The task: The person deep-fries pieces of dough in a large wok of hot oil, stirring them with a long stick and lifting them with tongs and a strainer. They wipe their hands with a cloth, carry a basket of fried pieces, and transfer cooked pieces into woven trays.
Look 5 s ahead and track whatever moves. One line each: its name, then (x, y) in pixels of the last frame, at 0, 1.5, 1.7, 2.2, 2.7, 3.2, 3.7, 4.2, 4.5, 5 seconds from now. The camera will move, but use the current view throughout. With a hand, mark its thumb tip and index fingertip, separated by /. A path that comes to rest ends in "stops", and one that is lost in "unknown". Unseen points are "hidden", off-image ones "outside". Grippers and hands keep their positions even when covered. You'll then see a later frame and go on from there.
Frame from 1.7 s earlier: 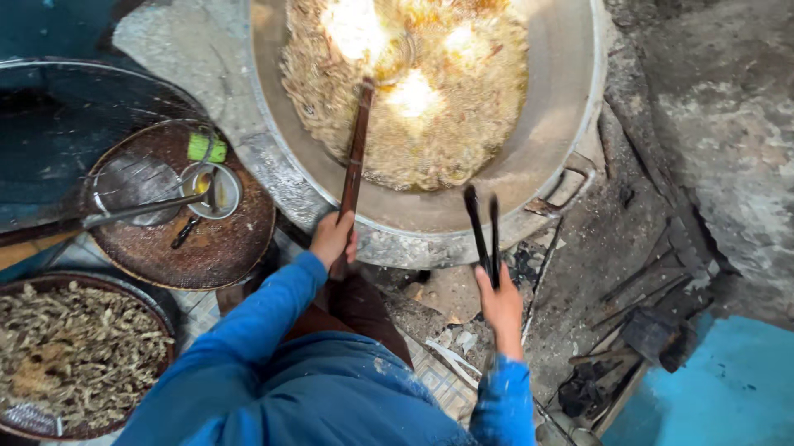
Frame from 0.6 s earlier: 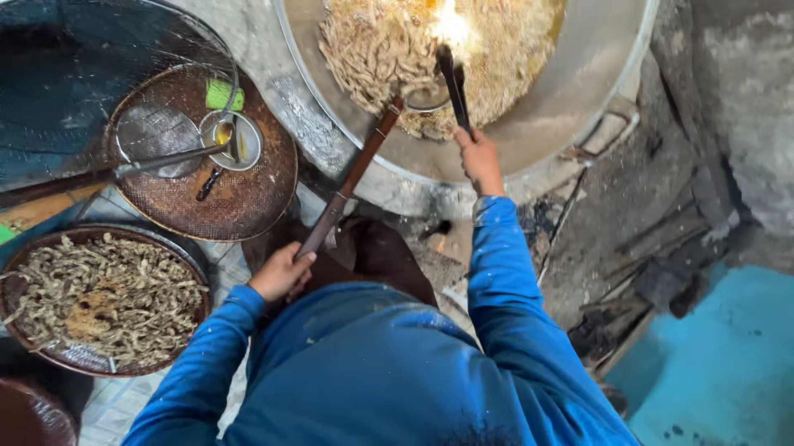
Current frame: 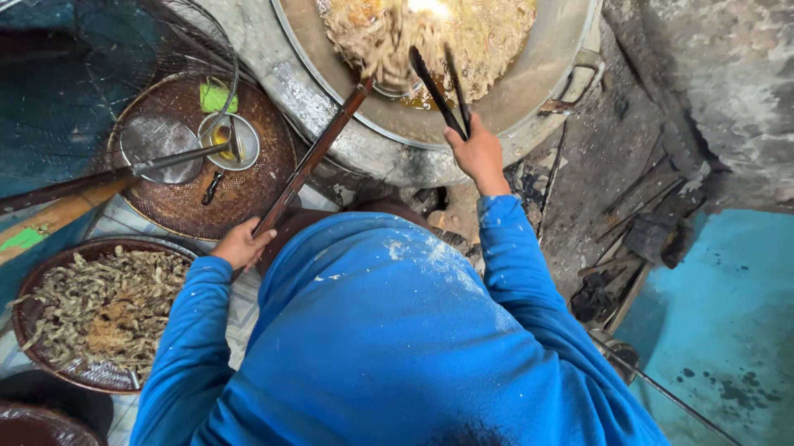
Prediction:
wire strainer with long wooden handle: (325, 140) (311, 149) (309, 149) (309, 148) (310, 136) (315, 126) (322, 118) stops
black tongs: (445, 94) (439, 63) (502, 49) (418, 107) (479, 71) (412, 93) (435, 61) (442, 84) (392, 71) (428, 59)
left hand: (279, 230)/(273, 229) (267, 221)/(264, 231) (268, 220)/(265, 230) (268, 221)/(264, 230) (273, 201)/(271, 201) (280, 187)/(277, 190) (282, 185)/(277, 187) (282, 187)/(276, 183) (278, 190)/(270, 183) (275, 194)/(267, 190)
right hand: (444, 132)/(458, 127) (449, 98)/(453, 98) (474, 89)/(484, 93) (422, 133)/(435, 133) (487, 109)/(477, 115) (414, 111)/(420, 127) (436, 87)/(434, 104) (432, 104)/(456, 98) (391, 91)/(413, 93) (431, 97)/(423, 103)

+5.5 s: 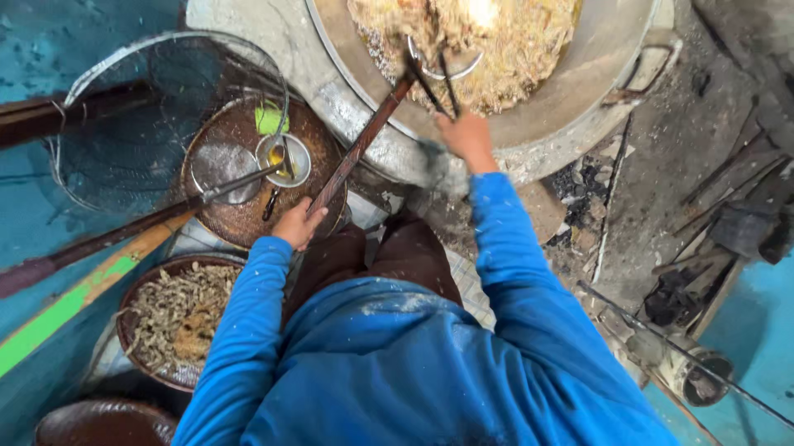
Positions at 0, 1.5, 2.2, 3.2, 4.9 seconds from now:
black tongs: (437, 85) (509, 56) (483, 93) (441, 55) (522, 23)
left hand: (327, 209)/(318, 207) (323, 214)/(319, 214) (320, 214)/(313, 211) (323, 215)/(317, 213) (310, 194)/(310, 194)
right hand: (439, 112)/(465, 108) (497, 95)/(492, 100) (475, 120)/(484, 112) (446, 75)/(455, 84) (514, 45)/(538, 27)

